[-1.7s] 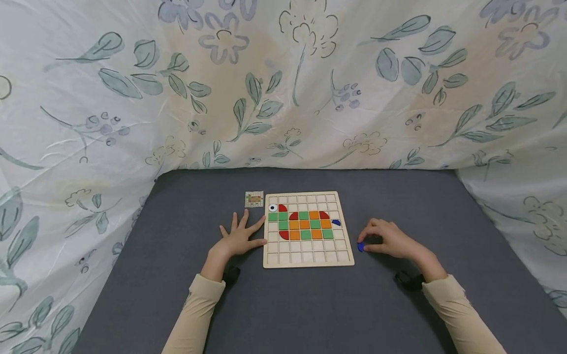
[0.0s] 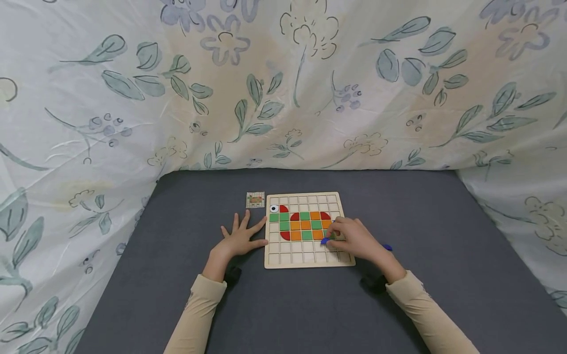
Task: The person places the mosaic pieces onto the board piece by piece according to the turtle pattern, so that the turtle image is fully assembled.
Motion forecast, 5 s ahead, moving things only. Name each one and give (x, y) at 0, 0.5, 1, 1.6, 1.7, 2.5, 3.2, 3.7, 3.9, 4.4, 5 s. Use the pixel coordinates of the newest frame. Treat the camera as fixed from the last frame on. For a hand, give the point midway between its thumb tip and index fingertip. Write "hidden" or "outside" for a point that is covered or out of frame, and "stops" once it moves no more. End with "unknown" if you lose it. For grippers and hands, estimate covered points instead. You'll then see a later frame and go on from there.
blue semicircle mosaic piece: (324, 242) (312, 244) (307, 247) (307, 247) (306, 247) (304, 247) (297, 248) stops
right hand: (329, 244) (316, 248) (312, 251) (311, 250) (311, 251) (308, 250) (300, 251) (304, 251) (310, 248) (332, 246) (363, 246)

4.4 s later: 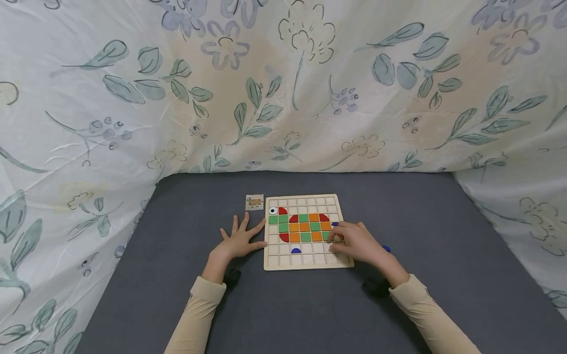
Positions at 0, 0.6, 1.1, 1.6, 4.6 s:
blue semicircle mosaic piece: (386, 249) (386, 249) (386, 249) (385, 248) (318, 250)
right hand: (331, 248) (361, 247) (379, 251) (390, 252) (322, 253)

